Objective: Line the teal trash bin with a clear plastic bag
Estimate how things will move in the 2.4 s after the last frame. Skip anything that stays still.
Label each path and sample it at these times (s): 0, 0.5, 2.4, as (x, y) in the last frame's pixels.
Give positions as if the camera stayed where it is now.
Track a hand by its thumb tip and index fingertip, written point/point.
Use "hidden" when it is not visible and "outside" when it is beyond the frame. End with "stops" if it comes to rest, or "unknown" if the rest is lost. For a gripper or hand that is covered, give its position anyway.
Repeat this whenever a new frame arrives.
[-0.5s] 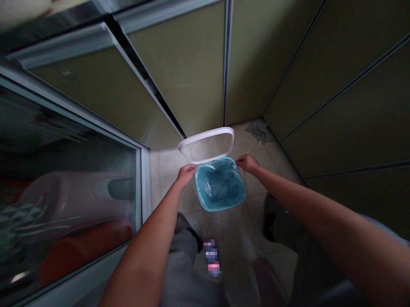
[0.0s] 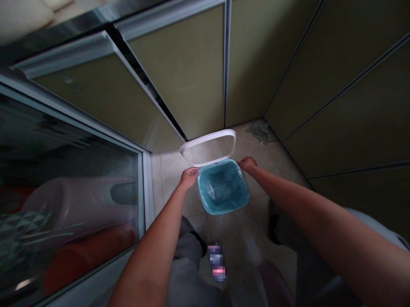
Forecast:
left hand: (201, 172)/(200, 169) (188, 165)/(190, 163) (209, 212)/(199, 186)

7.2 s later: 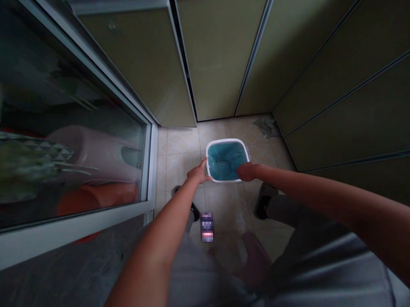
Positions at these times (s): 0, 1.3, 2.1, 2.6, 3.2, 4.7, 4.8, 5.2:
clear plastic bag: (227, 160) (227, 160) (227, 160) (227, 160) (227, 160) (229, 160) (232, 162) (263, 196)
white hinged rim of the teal bin: (227, 160) (227, 160) (227, 162) (227, 160) (225, 133) (226, 124) stops

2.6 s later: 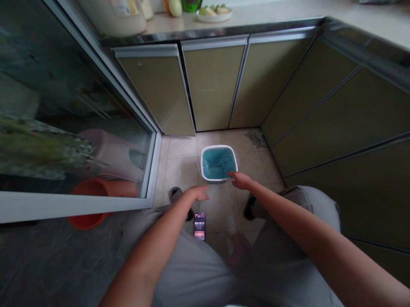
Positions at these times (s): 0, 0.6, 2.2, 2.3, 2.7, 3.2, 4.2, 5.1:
clear plastic bag: (218, 163) (218, 163) (218, 160) (219, 160) (227, 169) (258, 216) (222, 214) (221, 196)
white hinged rim of the teal bin: (218, 163) (216, 139) (216, 132) stops
left hand: (209, 199)/(210, 189) (205, 195)/(207, 181) (195, 156)/(195, 161) (194, 155)/(193, 161) (185, 163)/(183, 171) (159, 226)/(172, 224) (193, 179)/(193, 181) (192, 167)/(192, 165)
right hand: (234, 182)/(227, 174) (231, 135)/(231, 133) (243, 150)/(243, 153) (245, 150)/(246, 154) (270, 158)/(271, 167) (372, 225)/(359, 239) (254, 176)/(255, 179) (244, 144)/(249, 141)

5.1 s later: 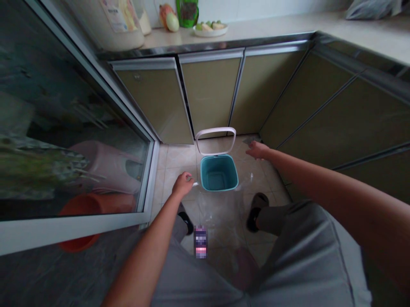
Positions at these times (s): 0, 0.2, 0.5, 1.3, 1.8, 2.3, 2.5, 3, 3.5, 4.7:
white hinged rim of the teal bin: (216, 142) (216, 142) (216, 142) (219, 171) (223, 175) (223, 175) (223, 175) (223, 175) (220, 173) (214, 142)
left hand: (192, 179)/(192, 176) (192, 177)/(191, 175) (194, 174)/(194, 172) (199, 178)/(196, 176) (224, 195)/(212, 200) (169, 143)/(179, 166) (187, 114)/(198, 136) (199, 141)/(192, 149) (200, 187)/(199, 186) (207, 187)/(201, 194)
right hand: (245, 154)/(250, 150) (238, 140)/(239, 127) (242, 151)/(237, 144) (242, 183)/(237, 181) (240, 200)/(250, 207) (357, 125)/(301, 161) (265, 109)/(252, 134) (238, 143)/(242, 155) (231, 192)/(226, 187) (230, 142)/(228, 128)

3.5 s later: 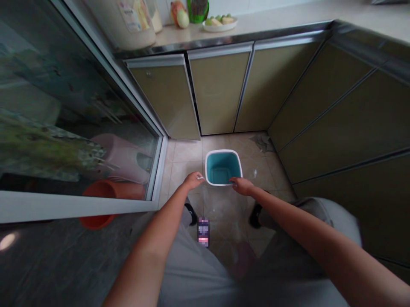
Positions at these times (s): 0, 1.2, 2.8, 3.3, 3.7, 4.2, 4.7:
clear plastic bag: (225, 202) (225, 202) (237, 202) (237, 190) (237, 182) (236, 174) (227, 146)
white hinged rim of the teal bin: (224, 167) (220, 136) stops
left hand: (204, 180)/(203, 179) (210, 179)/(204, 185) (221, 144)/(215, 164) unknown
right hand: (234, 186)/(230, 181) (234, 137)/(233, 123) (320, 216)/(323, 199) unknown

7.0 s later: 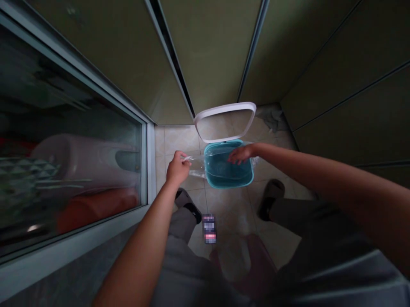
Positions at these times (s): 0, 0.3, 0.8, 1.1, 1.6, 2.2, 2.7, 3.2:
left hand: (187, 162)/(187, 156) (200, 168)/(206, 164) (205, 179)/(208, 175) (203, 183)/(206, 178) (200, 188)/(202, 191) (200, 168)/(198, 168) (199, 160)/(200, 161) (200, 148)/(201, 150)
right hand: (228, 160)/(228, 160) (260, 142)/(255, 139) (259, 170)/(256, 169) (265, 181)/(264, 182) (262, 184)/(261, 183) (254, 158)/(255, 160) (255, 154)/(255, 154) (248, 147)/(248, 150)

